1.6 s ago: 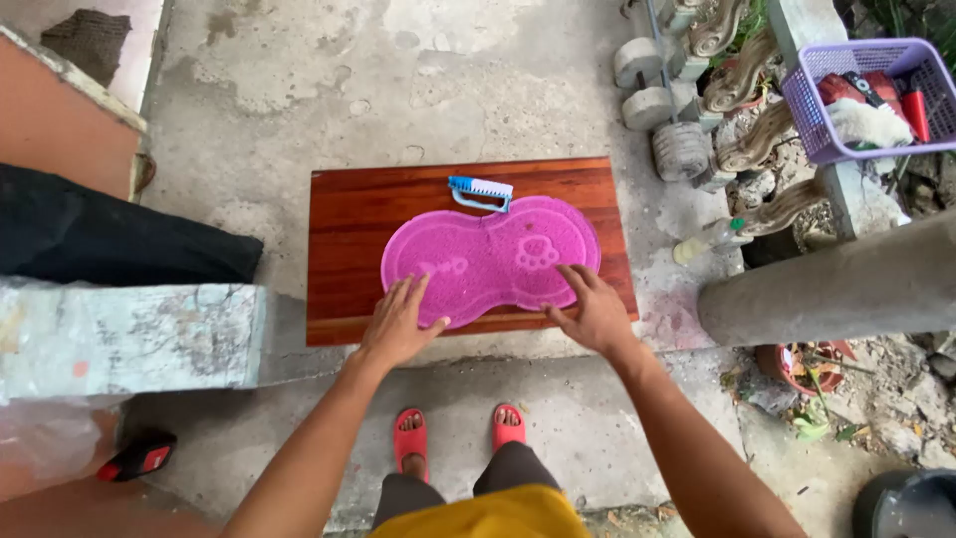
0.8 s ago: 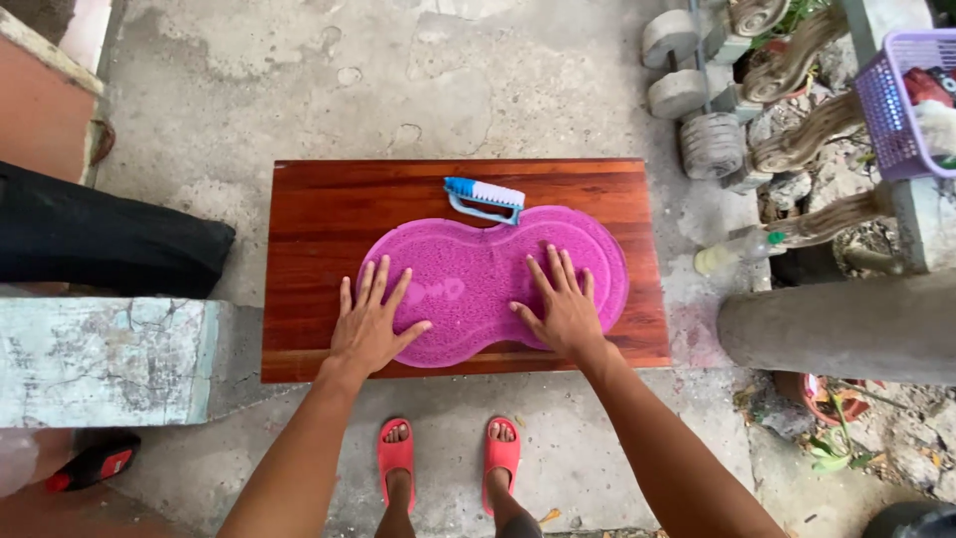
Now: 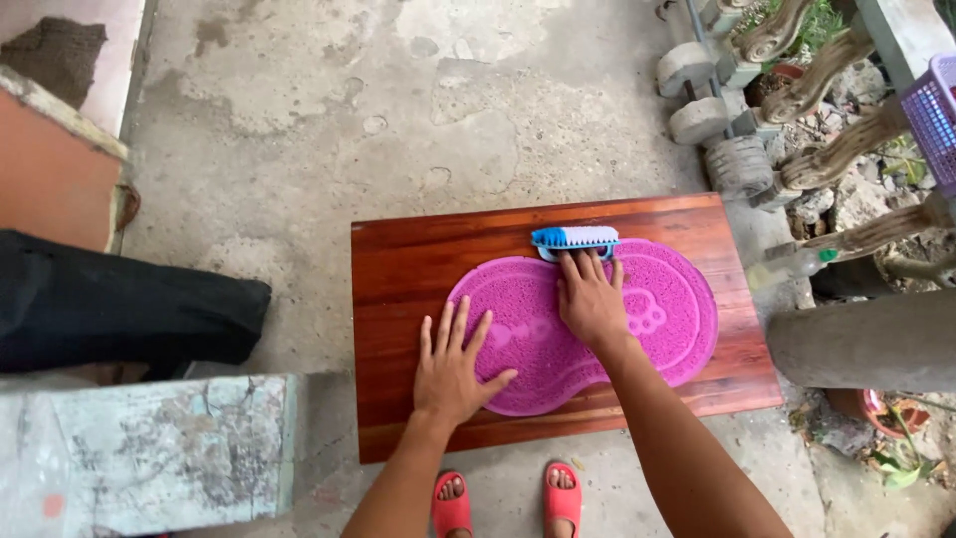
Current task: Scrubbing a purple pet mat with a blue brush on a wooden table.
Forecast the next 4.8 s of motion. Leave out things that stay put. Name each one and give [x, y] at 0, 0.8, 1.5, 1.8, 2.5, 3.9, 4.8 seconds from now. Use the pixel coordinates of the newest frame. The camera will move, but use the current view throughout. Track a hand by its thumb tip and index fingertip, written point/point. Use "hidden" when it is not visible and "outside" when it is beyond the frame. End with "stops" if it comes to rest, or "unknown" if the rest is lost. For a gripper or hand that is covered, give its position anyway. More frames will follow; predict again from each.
purple pet mat: [580, 324] [580, 324] [580, 324] [584, 335] [594, 364] [494, 296] [462, 177]
blue scrub brush: [575, 242] [582, 330] [636, 266] [569, 252] [596, 251] stops
left hand: [516, 374]/[487, 308] [514, 378]/[484, 310] [492, 346]/[433, 309] [480, 357]/[464, 342] [501, 355]/[512, 336] [441, 307]/[434, 278] [413, 231]/[368, 204]
right hand: [562, 281]/[565, 251] [570, 347]/[590, 322] [638, 293]/[637, 248] [580, 275]/[563, 239] [591, 358]/[583, 297] [544, 292]/[539, 283] [509, 211]/[503, 214]

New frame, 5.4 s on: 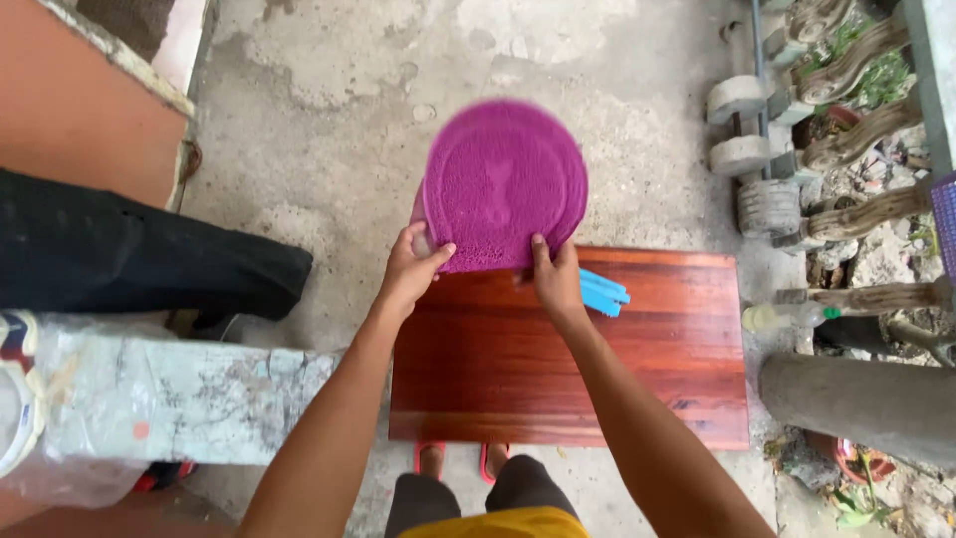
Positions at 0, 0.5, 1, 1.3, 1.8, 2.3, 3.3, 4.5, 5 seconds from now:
purple pet mat: [503, 190] [489, 278] [492, 303] [513, 316] [511, 325] [522, 334] [609, 255] [603, 270] [610, 137]
blue scrub brush: [599, 293] [599, 293] [599, 293] [599, 293] [671, 354] [688, 342] stops
left hand: [453, 243]/[429, 223] [454, 309]/[455, 302] [461, 337]/[462, 318] [478, 348]/[477, 328] [473, 349]/[479, 325] [489, 345]/[499, 326] [579, 275]/[570, 267] [561, 285]/[562, 285] [540, 212]/[540, 198]
right hand: [538, 234]/[533, 240] [555, 288]/[554, 299] [641, 327]/[644, 319] [621, 345]/[634, 302] [645, 384]/[661, 357] [580, 374]/[585, 351] [651, 277]/[642, 275] [637, 296]/[626, 303] [649, 189]/[641, 195]

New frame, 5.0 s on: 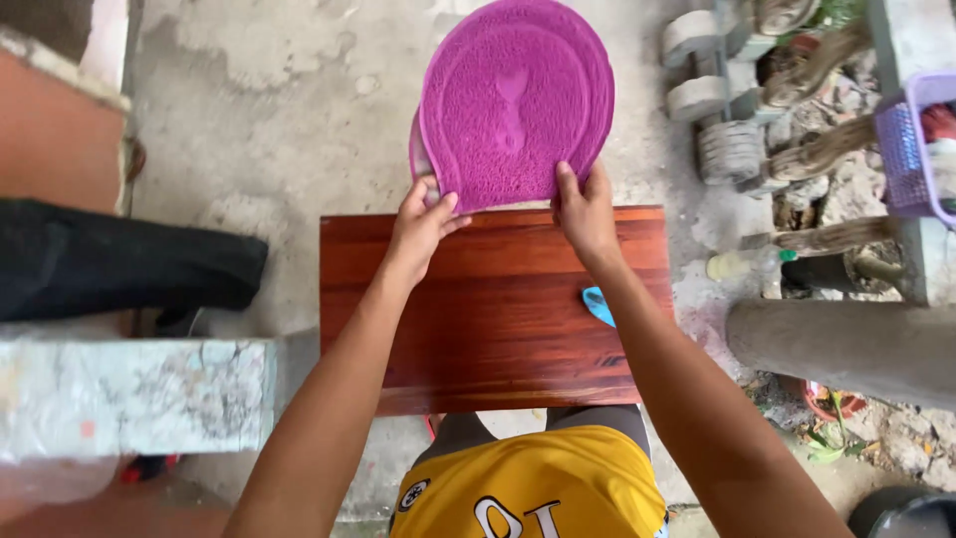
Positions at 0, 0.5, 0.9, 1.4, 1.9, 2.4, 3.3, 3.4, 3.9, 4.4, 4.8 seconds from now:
purple pet mat: [514, 108] [445, 167] [450, 247] [470, 251] [480, 252] [480, 230] [449, 285] [447, 285] [445, 279] [458, 242] [501, 150]
left hand: [452, 195]/[453, 179] [397, 240]/[400, 230] [406, 291]/[407, 286] [432, 295]/[422, 297] [451, 252]/[448, 243] [402, 206]/[386, 178] [347, 319]/[344, 317] [339, 318]/[331, 317] [393, 358]/[367, 369] [388, 282]/[388, 279] [399, 201]/[401, 185]
right hand: [561, 161]/[558, 167] [500, 192]/[493, 197] [489, 262]/[489, 272] [507, 263]/[513, 278] [565, 214]/[564, 252] [554, 211]/[546, 172] [513, 324]/[515, 327] [519, 293]/[524, 295] [526, 253]/[531, 243] [546, 244]/[534, 255] [602, 202]/[587, 228]

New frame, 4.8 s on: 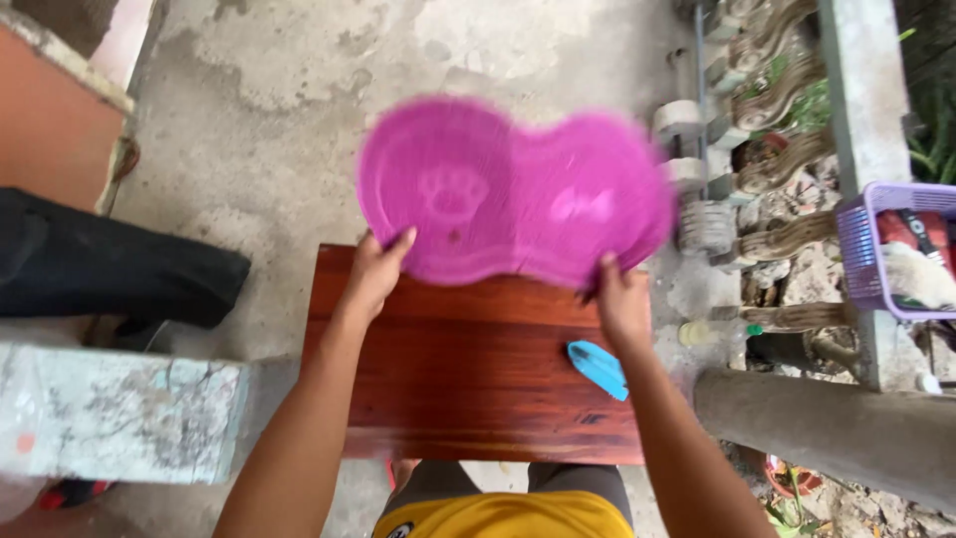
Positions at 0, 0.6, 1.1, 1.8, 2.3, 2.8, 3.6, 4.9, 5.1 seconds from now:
purple pet mat: [515, 194] [529, 164] [480, 282] [503, 274] [553, 176] [487, 301] [476, 330] [461, 382] [456, 376]
left hand: [411, 230]/[414, 215] [410, 187]/[408, 162] [388, 305]/[392, 306] [430, 296]/[434, 284] [444, 221]/[437, 176] [410, 334]/[402, 302] [351, 371]/[334, 314] [351, 391]/[355, 377] [360, 385]/[362, 387]
right hand: [606, 255]/[588, 278] [642, 215]/[623, 228] [560, 314]/[554, 319] [581, 300]/[577, 309] [649, 234]/[637, 243] [566, 338]/[557, 342] [576, 391]/[565, 378] [521, 440]/[516, 434] [515, 442]/[508, 435]

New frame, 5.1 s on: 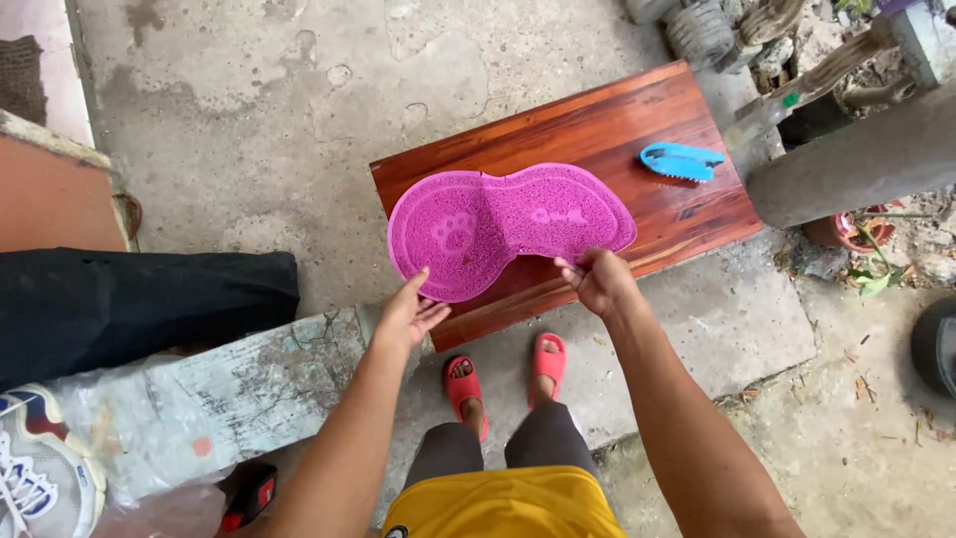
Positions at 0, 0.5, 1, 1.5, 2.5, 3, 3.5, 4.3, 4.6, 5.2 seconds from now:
purple pet mat: [505, 224] [505, 183] [485, 28] [486, 134] [496, 72] [490, 174] [525, 152] [524, 144] stops
blue scrub brush: [681, 161] [681, 161] [681, 161] [681, 161] [681, 161] [681, 161] [659, 139] [512, 159] [545, 120] [464, 149]
left hand: [427, 270]/[428, 279] [426, 218]/[434, 209] [392, 102]/[395, 88] [422, 196]/[428, 191] [420, 152]/[401, 131] [431, 242]/[429, 237] [478, 229]/[467, 222] [486, 223]/[449, 182] [487, 215]/[453, 176] [457, 189]/[436, 147]
right hand: [582, 253]/[573, 250] [589, 191]/[584, 192] [587, 51]/[575, 56] [553, 122]/[545, 129] [580, 88]/[571, 101] [596, 170]/[603, 182] [664, 154]/[661, 140] [514, 189]/[507, 161] [539, 147]/[553, 125] [459, 176]/[478, 164]

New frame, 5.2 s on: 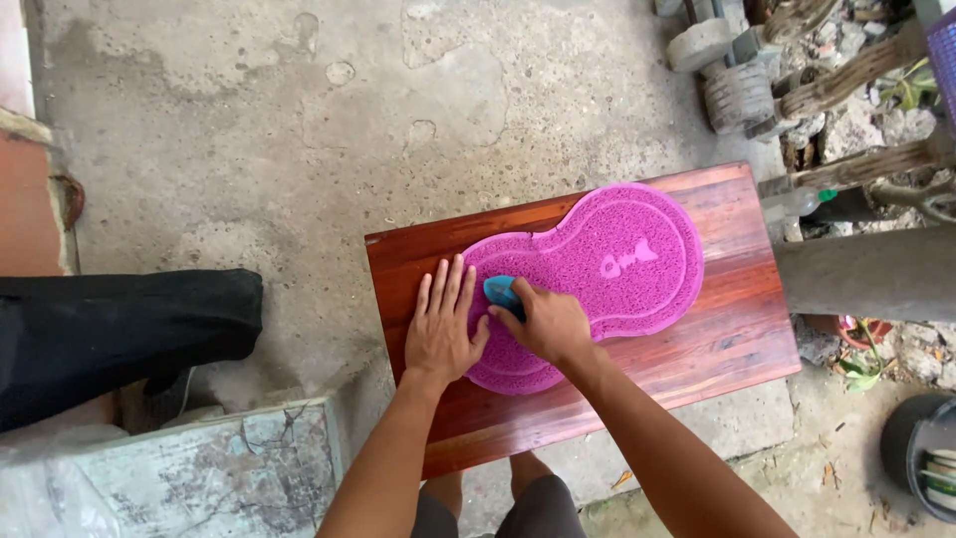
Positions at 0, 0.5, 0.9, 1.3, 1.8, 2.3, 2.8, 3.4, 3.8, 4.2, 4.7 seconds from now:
blue scrub brush: [508, 296] [577, 230] [508, 268] [550, 247] [616, 236] [612, 276] [565, 312] [576, 310] [675, 285] [682, 302] [679, 295]
left hand: [486, 321]/[469, 268] [488, 319]/[461, 265] [488, 322]/[464, 270] [483, 318]/[461, 261] [484, 318]/[461, 262] [485, 315]/[462, 259] [484, 314]/[461, 258] [483, 314]/[459, 258] [481, 315]/[459, 259] [543, 320]/[531, 269] [599, 291]/[576, 247]
right hand: [492, 310]/[515, 293] [550, 245]/[569, 234] [494, 294]/[505, 266] [529, 276]/[538, 255] [588, 248]/[609, 229] [587, 290]/[602, 275] [543, 330]/[553, 309] [558, 323]/[567, 298] [644, 292]/[668, 279] [648, 308]/[671, 296] [639, 315]/[651, 297]

